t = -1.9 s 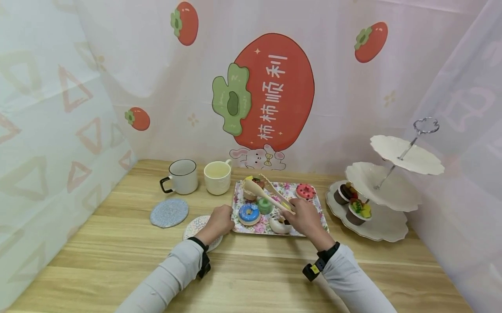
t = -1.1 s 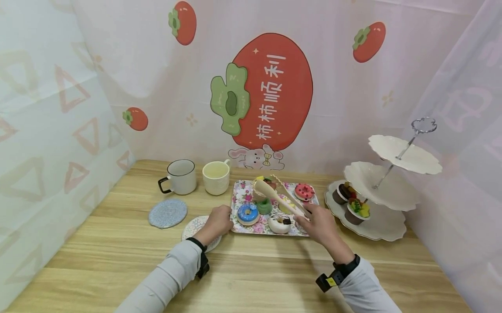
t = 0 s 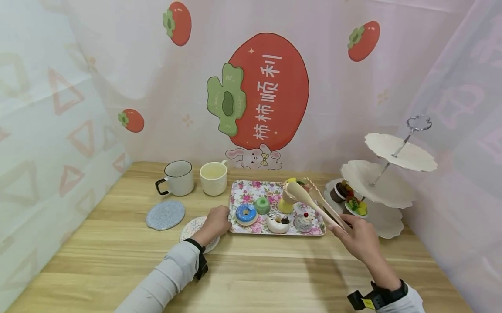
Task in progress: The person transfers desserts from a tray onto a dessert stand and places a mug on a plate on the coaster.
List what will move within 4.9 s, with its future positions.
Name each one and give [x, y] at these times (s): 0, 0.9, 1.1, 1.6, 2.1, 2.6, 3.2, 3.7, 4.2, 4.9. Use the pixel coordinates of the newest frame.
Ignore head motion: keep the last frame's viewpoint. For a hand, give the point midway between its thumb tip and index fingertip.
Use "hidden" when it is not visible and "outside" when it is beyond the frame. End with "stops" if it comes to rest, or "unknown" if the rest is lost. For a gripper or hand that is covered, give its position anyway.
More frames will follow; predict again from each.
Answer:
cream serving tongs: [318, 203] [347, 215] [354, 218] [370, 227] [386, 232] [401, 240] [413, 242] [415, 237] [408, 230] [403, 224]
fruit-topped cupcake in pale cup: [295, 190] [323, 196] [327, 199] [341, 207] [356, 212] [369, 217] [380, 219] [385, 217] [383, 214] [380, 209]
right hand: [332, 222] [362, 236] [368, 241] [382, 251] [401, 261] [418, 267] [434, 271] [432, 263] [424, 254] [414, 241]

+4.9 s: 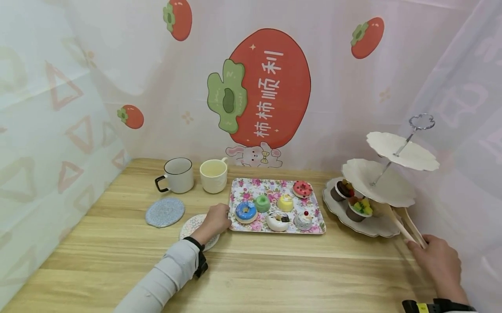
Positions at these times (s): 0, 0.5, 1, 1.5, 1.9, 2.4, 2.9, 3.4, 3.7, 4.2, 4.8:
cream serving tongs: [403, 223] [403, 224] [402, 224] [406, 227] [406, 231] [397, 232] [376, 230] [348, 227] [332, 228] [313, 231] [303, 233]
right hand: [415, 240] [411, 241] [411, 242] [417, 245] [419, 252] [411, 258] [389, 256] [362, 253] [346, 252] [329, 253] [321, 252]

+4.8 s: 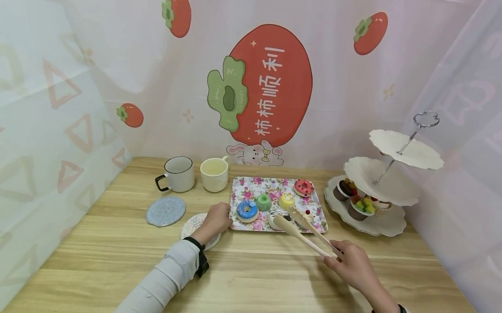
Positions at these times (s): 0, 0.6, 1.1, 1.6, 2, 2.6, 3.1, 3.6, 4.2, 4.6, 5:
cream serving tongs: [305, 232] [300, 229] [300, 228] [301, 225] [309, 221] [328, 212] [349, 202] [366, 192] [380, 187] stops
white iced donut: [279, 221] [279, 221] [280, 220] [281, 216] [287, 209] [304, 193] [320, 182] [338, 171] [355, 168] [359, 169] [359, 169]
right hand: [323, 252] [318, 248] [318, 249] [320, 246] [329, 242] [348, 233] [366, 226] [382, 217] [395, 210] stops

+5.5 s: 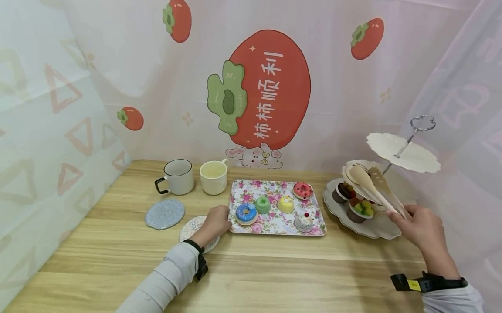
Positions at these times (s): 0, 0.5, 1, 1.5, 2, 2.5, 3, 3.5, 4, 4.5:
cream serving tongs: [379, 190] [381, 190] [379, 190] [379, 188] [370, 187] [356, 186] [336, 195] [328, 198] [318, 200] [317, 202]
right hand: [394, 211] [396, 212] [393, 218] [393, 217] [385, 216] [368, 210] [348, 215] [339, 221] [332, 223] [328, 224]

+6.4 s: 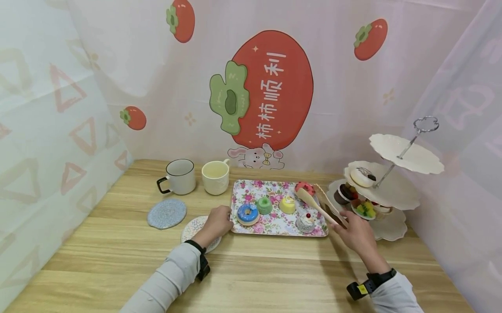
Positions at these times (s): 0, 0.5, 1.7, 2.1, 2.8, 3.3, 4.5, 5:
cream serving tongs: [322, 204] [326, 208] [356, 216] [371, 218] [398, 215] [412, 215] [413, 215] [416, 217]
red iced donut: [305, 190] [308, 193] [329, 191] [342, 188] [368, 183] [383, 188] [385, 194] [386, 196]
right hand: [335, 220] [341, 225] [372, 235] [390, 238] [420, 237] [436, 237] [437, 237] [440, 239]

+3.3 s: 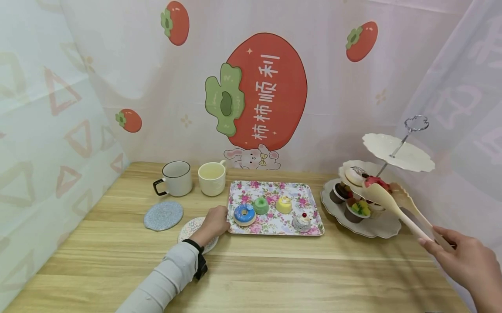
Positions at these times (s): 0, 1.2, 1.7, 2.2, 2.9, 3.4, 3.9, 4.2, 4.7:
cream serving tongs: [405, 212] [405, 212] [409, 214] [410, 210] [386, 204] [361, 201] [332, 204] [317, 208] [293, 219]
right hand: [428, 233] [429, 233] [432, 235] [430, 239] [408, 238] [379, 233] [350, 232] [336, 239] [312, 245]

